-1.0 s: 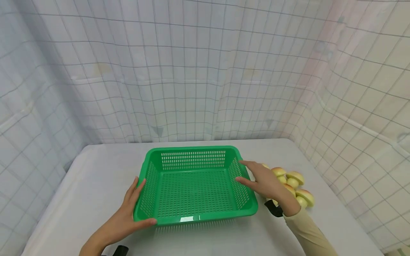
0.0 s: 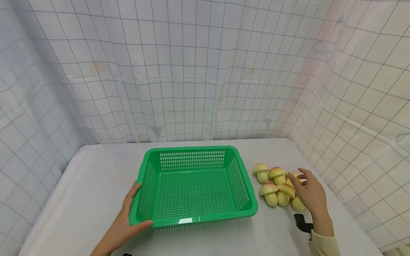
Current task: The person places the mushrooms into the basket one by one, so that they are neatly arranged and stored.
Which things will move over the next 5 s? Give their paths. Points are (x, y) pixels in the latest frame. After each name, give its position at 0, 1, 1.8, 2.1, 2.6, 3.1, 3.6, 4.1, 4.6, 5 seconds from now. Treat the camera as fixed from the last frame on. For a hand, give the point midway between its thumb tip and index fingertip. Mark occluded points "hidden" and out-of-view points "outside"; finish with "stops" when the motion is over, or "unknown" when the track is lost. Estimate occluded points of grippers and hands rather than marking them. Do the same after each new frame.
yellow toy mushroom with reddish cap: (299, 203) (301, 198) (302, 199) (303, 199) (306, 198) (310, 194) (300, 185) (280, 176) (262, 170) (245, 167)
right hand: (287, 171) (297, 195) (299, 194) (300, 195) (303, 194) (308, 190) (296, 182) (275, 172) (256, 168) (238, 165)

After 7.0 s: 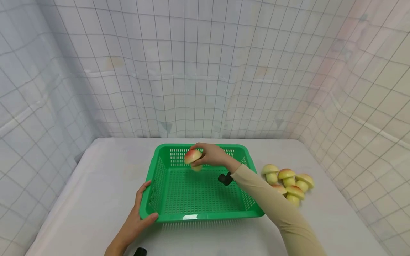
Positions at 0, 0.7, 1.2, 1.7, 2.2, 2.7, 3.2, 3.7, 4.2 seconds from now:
yellow toy mushroom with reddish cap: (193, 159) (185, 167) (182, 168) (181, 170) stops
right hand: (184, 158) (175, 165) (172, 167) (171, 168) (171, 169) (172, 169) (172, 168) (178, 164) (202, 154)

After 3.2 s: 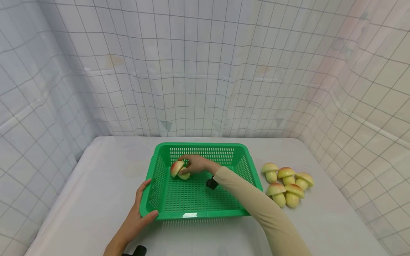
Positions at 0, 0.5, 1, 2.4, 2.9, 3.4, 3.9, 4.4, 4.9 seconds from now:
right hand: (172, 167) (178, 162) (202, 153) (291, 178) (295, 190) (291, 192) stops

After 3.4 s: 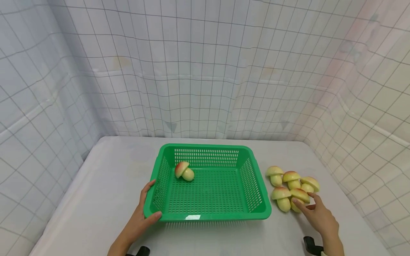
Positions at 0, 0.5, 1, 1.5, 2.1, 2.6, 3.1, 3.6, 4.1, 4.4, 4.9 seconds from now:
yellow toy mushroom with reddish cap: (299, 199) (299, 199) (298, 198) (299, 199) (299, 199) (303, 196) (303, 190) (294, 182) (281, 174) (271, 170) (256, 165)
right hand: (296, 196) (296, 195) (296, 194) (297, 195) (298, 194) (301, 192) (301, 187) (293, 178) (278, 171) (268, 166) (250, 162)

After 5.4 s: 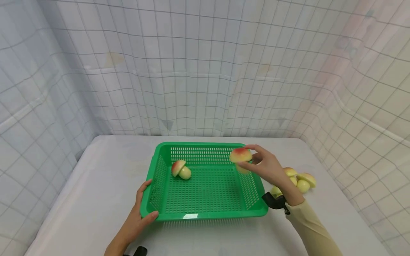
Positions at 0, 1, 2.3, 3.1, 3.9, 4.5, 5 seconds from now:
yellow toy mushroom with reddish cap: (242, 159) (213, 156) (208, 164) stops
right hand: (234, 156) (205, 155) (198, 163) stops

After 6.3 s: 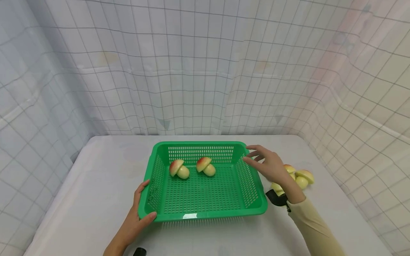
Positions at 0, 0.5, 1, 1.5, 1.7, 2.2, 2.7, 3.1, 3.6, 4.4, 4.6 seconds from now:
yellow toy mushroom with reddish cap: (277, 189) (277, 189) (277, 189) (277, 189) (277, 189) (282, 189) (282, 190) (283, 189) (283, 188) (284, 182) (284, 180)
right hand: (239, 154) (257, 165) (265, 176) (274, 179) (277, 181) (277, 184) (277, 184) (277, 184) (277, 183) (276, 175) (275, 172)

